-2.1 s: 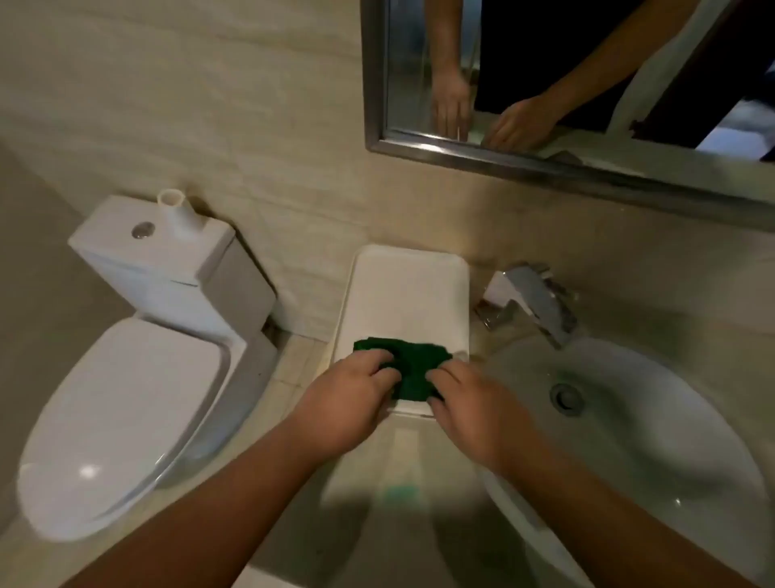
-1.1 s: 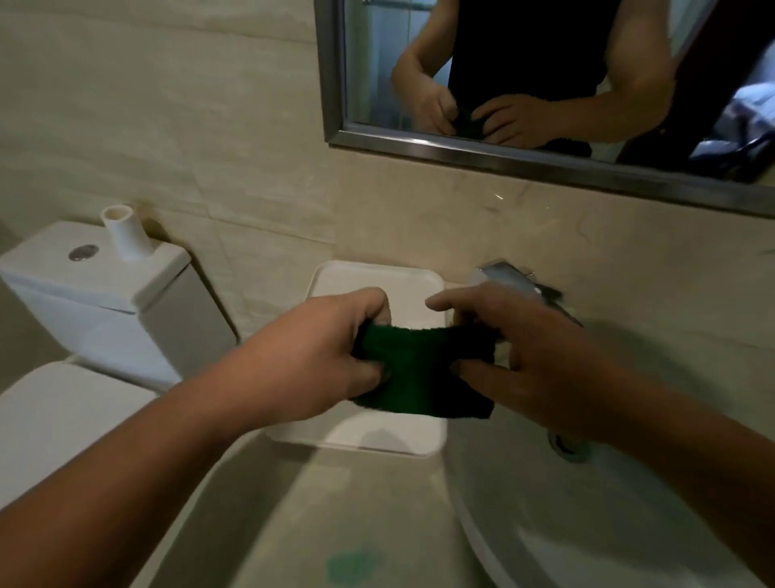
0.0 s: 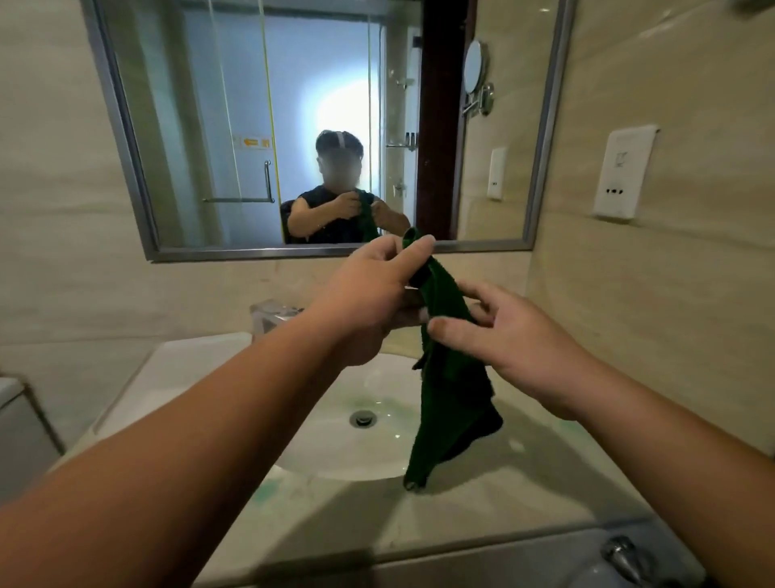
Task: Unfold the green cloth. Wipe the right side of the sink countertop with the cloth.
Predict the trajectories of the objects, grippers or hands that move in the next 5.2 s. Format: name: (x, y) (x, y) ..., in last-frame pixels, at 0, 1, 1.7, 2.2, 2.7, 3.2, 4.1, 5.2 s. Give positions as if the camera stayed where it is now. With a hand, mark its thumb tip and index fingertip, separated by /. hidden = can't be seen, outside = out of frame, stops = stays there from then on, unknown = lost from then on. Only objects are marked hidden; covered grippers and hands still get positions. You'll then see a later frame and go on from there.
green cloth: (451, 370) (515, 333) (550, 388) (655, 430) (598, 415) (468, 395) (499, 410) (567, 389)
left hand: (434, 242)/(430, 262) (503, 324)/(510, 339) (556, 330)/(562, 328) (509, 462)/(480, 427) (497, 464)/(459, 450) (472, 519)/(438, 476) (485, 524)/(450, 470) (468, 379)/(470, 359)
right hand: (424, 324)/(433, 290) (546, 241)/(528, 245) (550, 360)/(540, 360) (618, 394)/(653, 395) (597, 420)/(597, 399) (478, 411)/(462, 388) (508, 409)/(502, 393) (563, 374)/(554, 363)

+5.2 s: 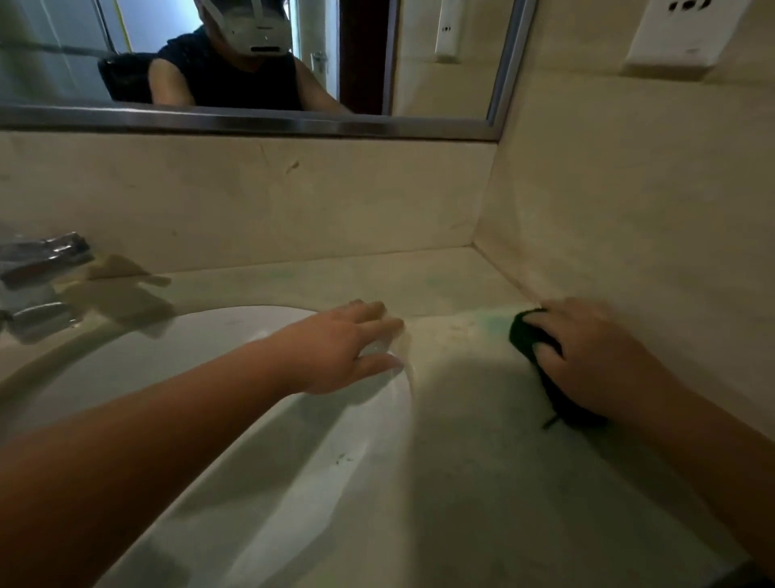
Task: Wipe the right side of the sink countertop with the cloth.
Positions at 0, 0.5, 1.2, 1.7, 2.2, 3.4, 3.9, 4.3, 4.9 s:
green cloth: (545, 364) (483, 325) (479, 350) (554, 359) (404, 392) (455, 274) (357, 315) (368, 284) (462, 263)
left hand: (397, 359)/(403, 319) (343, 341)/(376, 303) (316, 340)/(356, 295) (318, 351)/(356, 300) (310, 346)/(355, 299) (280, 321)/(322, 277) (269, 318)/(320, 275) (272, 317)/(322, 273) (263, 311)/(318, 274)
right hand: (542, 343)/(527, 322) (465, 336)/(443, 309) (479, 319)/(471, 306) (548, 333)/(518, 299) (401, 398)/(378, 382) (453, 270)/(455, 265) (343, 285)/(330, 290) (368, 296)/(358, 285) (465, 277)/(471, 269)

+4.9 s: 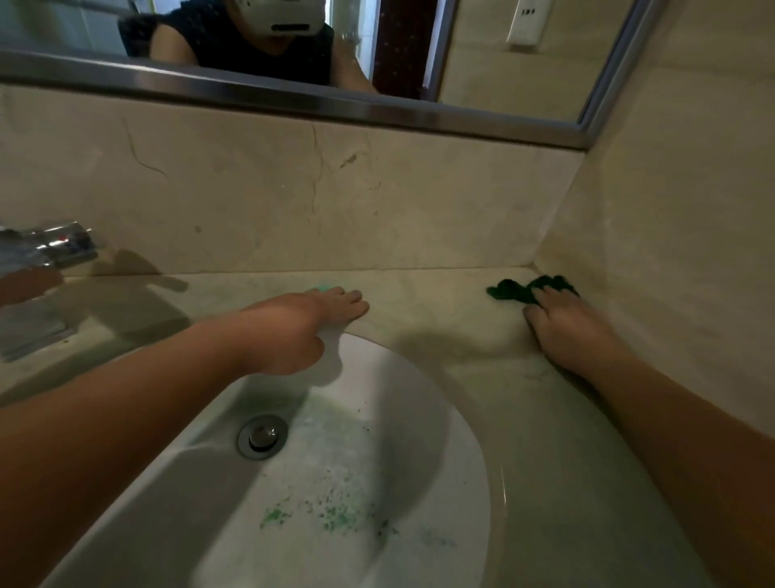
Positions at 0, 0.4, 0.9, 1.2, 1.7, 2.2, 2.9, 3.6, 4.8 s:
green cloth: (530, 291) (390, 294) (513, 277) (460, 273) (398, 341) (353, 291) (366, 279) (367, 280) (106, 333)
left hand: (299, 333)/(366, 291) (303, 331)/(362, 294) (306, 335)/(366, 299) (307, 338)/(367, 299) (310, 339)/(366, 296) (233, 352)/(286, 301) (122, 413)/(189, 323) (123, 439)/(186, 378) (5, 455)/(73, 415)
right hand: (535, 310)/(537, 298) (412, 337)/(401, 327) (513, 287)/(508, 292) (469, 290)/(465, 293) (431, 348)/(393, 328) (387, 313)/(364, 289) (369, 289)/(368, 272) (366, 298)/(363, 277) (119, 332)/(86, 326)

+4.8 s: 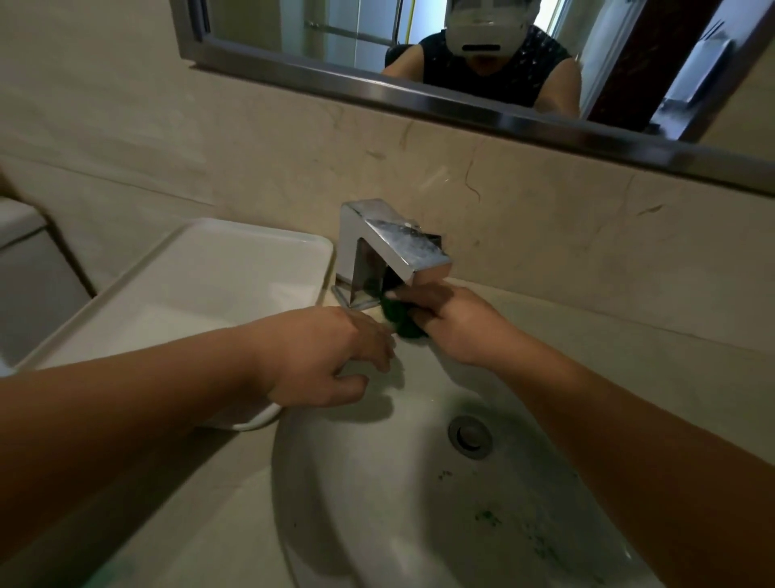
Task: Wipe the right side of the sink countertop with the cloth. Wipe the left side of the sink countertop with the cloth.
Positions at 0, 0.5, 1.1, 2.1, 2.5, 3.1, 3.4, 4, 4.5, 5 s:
green cloth: (403, 312) (473, 315) (477, 288) (618, 327) (428, 297) (597, 448) (645, 453) outside outside hidden
left hand: (361, 384)/(385, 368) (380, 374)/(420, 329) (403, 354)/(442, 309) (417, 371)/(453, 321) (389, 370)/(422, 344) (612, 426)/(581, 380) (582, 448)/(608, 412) outside/(757, 394) unknown
right hand: (414, 314)/(390, 302) (476, 251)/(452, 241) (491, 313)/(483, 281) (613, 348)/(604, 324) (442, 306)/(417, 275) (616, 335)/(600, 328) outside outside/(679, 496) outside outside

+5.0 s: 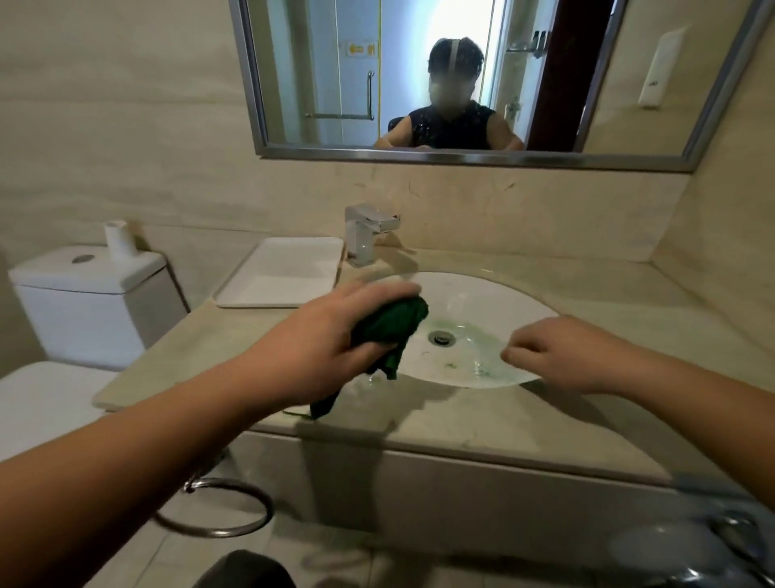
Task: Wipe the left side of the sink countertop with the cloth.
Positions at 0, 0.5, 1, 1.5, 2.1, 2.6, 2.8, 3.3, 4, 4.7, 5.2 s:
green cloth: (385, 332) (500, 436) (507, 416) (492, 354) (367, 292) (306, 381) (359, 381) (415, 376) (307, 328) (258, 367) (327, 330)
left hand: (392, 341)/(422, 279) (500, 458)/(524, 421) (503, 435)/(537, 405) (497, 359)/(506, 341) (365, 279)/(375, 250) (303, 407)/(329, 374) (357, 406)/(382, 380) (417, 382)/(433, 362) (316, 301)/(324, 279) (268, 351)/(266, 317) (327, 317)/(334, 288)
right hand: (502, 350)/(517, 366) (543, 421)/(525, 366) (548, 415)/(528, 365) (553, 419)/(529, 365) (550, 418)/(524, 367) (513, 433)/(493, 369) (512, 434)/(491, 371) (510, 432)/(492, 372) (482, 425)/(460, 357) (427, 457)/(407, 367) (421, 452)/(405, 360)

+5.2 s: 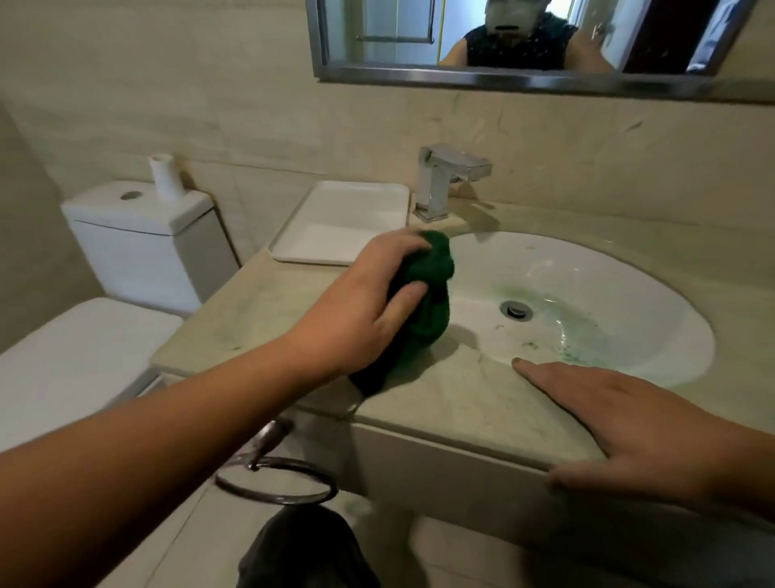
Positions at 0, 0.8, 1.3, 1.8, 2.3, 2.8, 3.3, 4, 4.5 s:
green cloth: (419, 306) (270, 331) (278, 318) (492, 333) (321, 327) (330, 283) (447, 319) (327, 331) (539, 345)
left hand: (420, 289)/(429, 252) (291, 326)/(268, 315) (304, 316)/(287, 314) (498, 309)/(507, 299) (278, 353)/(323, 322) (324, 299)/(326, 281) (435, 328)/(451, 312) (338, 375)/(333, 315) (548, 324)/(532, 322)
right hand: (544, 477)/(515, 351) (539, 478)/(512, 347) (530, 474)/(505, 345) (488, 548)/(469, 394) (498, 460)/(477, 340) (493, 451)/(482, 335) (500, 458)/(486, 338) (506, 423)/(490, 338) (563, 310)/(541, 281)

